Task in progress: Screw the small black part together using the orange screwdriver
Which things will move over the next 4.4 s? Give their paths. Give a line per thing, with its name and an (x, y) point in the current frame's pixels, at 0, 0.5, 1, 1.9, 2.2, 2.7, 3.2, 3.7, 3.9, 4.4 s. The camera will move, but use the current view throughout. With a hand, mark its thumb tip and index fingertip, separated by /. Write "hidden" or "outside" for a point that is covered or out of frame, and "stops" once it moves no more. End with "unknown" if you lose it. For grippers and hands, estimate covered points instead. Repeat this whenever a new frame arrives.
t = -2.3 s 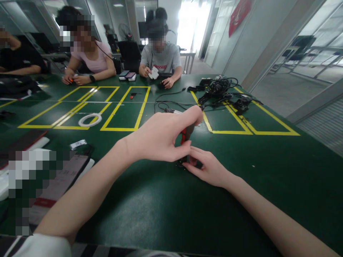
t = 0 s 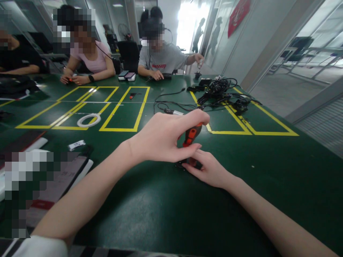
orange and black screwdriver: (191, 137) (187, 137) (188, 137) (189, 139) (188, 144) (183, 141) (180, 139) (176, 137) (178, 139) (182, 138)
small black part: (188, 163) (188, 163) (187, 162) (189, 163) (194, 165) (196, 167) (190, 165) (185, 163) stops
left hand: (195, 144)/(206, 126) (192, 141)/(209, 120) (194, 140)/(209, 123) (186, 143)/(199, 134) (185, 146)/(200, 142) (192, 140)/(209, 137) (206, 144)/(219, 135) (183, 147)/(184, 143) (184, 150)/(184, 150) (183, 152)/(185, 154)
right hand: (185, 164)/(181, 161) (185, 164)/(181, 161) (185, 164)/(180, 160) (185, 164)/(181, 162) (186, 165)/(182, 164) (187, 165)/(182, 166) (186, 166)/(185, 168) (182, 164)/(175, 161) (181, 164)/(172, 161) (181, 164)/(173, 158)

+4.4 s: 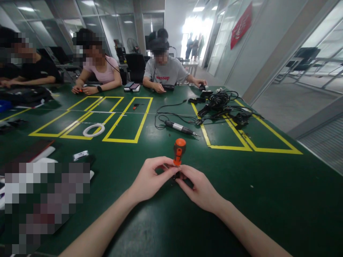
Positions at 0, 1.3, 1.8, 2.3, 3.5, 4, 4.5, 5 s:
orange and black screwdriver: (178, 154) (172, 153) (174, 150) (178, 152) (171, 148) (168, 149) (173, 148) (169, 147)
left hand: (179, 169)/(181, 170) (181, 170)/(174, 168) (177, 168)/(175, 166) (177, 170)/(178, 168) (178, 166)/(175, 163) (180, 165)/(172, 165) (178, 162)/(175, 164) (176, 162)/(178, 161)

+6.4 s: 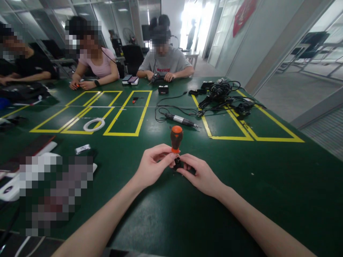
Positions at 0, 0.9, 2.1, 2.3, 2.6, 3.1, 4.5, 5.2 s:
orange and black screwdriver: (176, 141) (177, 141) (174, 139) (171, 141) (171, 137) (168, 139) (173, 140) (171, 142)
left hand: (180, 156)/(179, 155) (181, 157)/(176, 154) (181, 154)/(175, 155) (181, 157)/(172, 154) (178, 151)/(178, 152) (179, 155)/(171, 153) (180, 156)/(177, 155) (181, 158)/(172, 155)

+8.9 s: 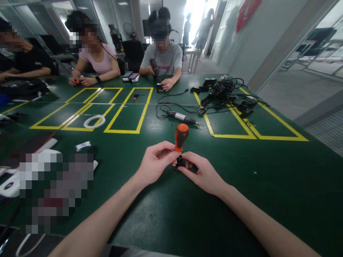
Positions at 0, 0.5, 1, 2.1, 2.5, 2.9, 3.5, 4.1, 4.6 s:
orange and black screwdriver: (181, 138) (181, 139) (178, 139) (181, 139) (177, 140) (176, 138) (179, 136) (175, 136) (171, 138)

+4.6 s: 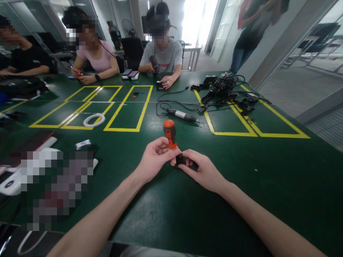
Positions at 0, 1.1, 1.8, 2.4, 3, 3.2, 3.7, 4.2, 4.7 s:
orange and black screwdriver: (171, 136) (172, 138) (172, 136) (168, 135) (172, 135) (178, 135) (171, 134) (174, 136) (181, 135)

